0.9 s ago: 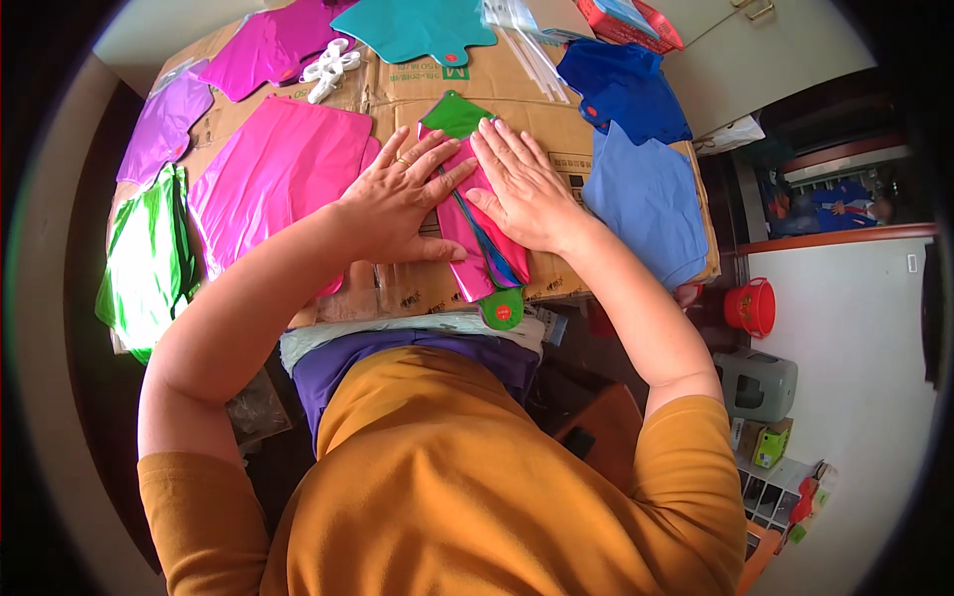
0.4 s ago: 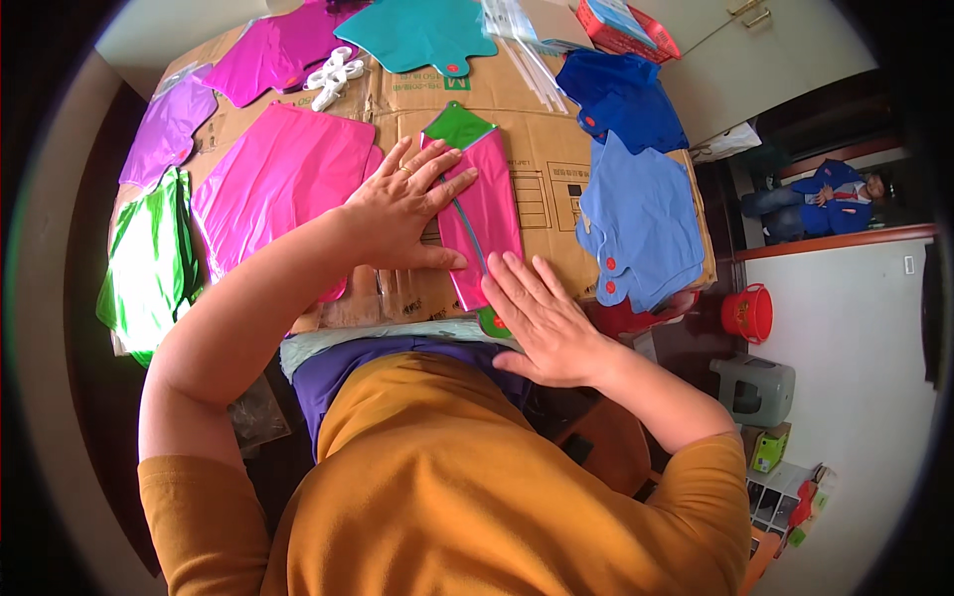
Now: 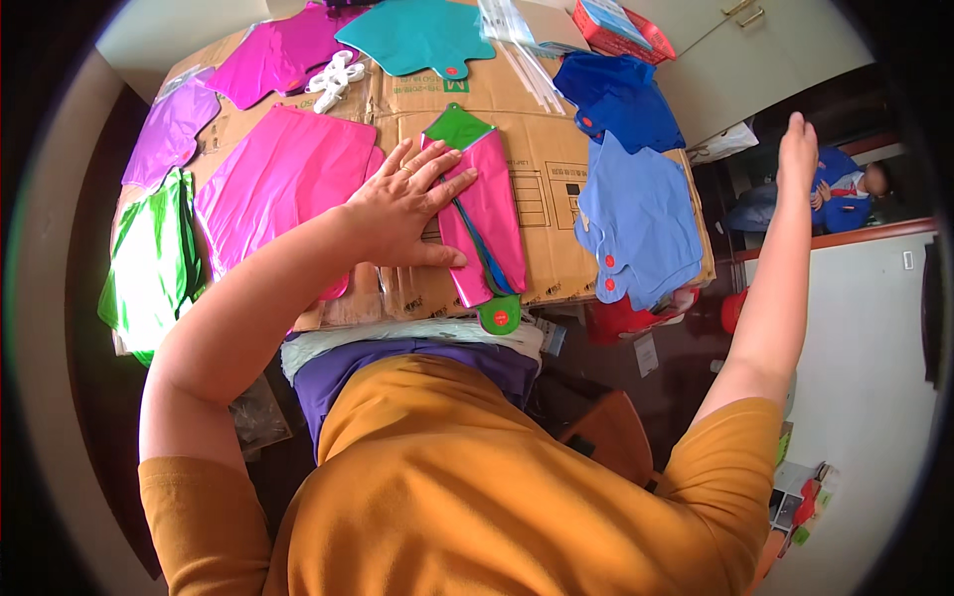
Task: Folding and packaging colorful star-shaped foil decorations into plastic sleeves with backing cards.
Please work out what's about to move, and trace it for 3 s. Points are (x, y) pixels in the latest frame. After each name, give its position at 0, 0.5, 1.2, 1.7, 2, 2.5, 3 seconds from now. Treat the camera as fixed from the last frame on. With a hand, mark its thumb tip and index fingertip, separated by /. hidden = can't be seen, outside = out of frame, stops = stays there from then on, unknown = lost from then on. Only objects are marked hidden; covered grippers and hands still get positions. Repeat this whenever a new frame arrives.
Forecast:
right hand: (794, 108)/(801, 117) (878, 156)/(875, 154) (628, 138)/(625, 119) (479, 213)/(483, 150) (474, 212)/(482, 149) (470, 289)/(477, 214) (461, 214)/(480, 148)

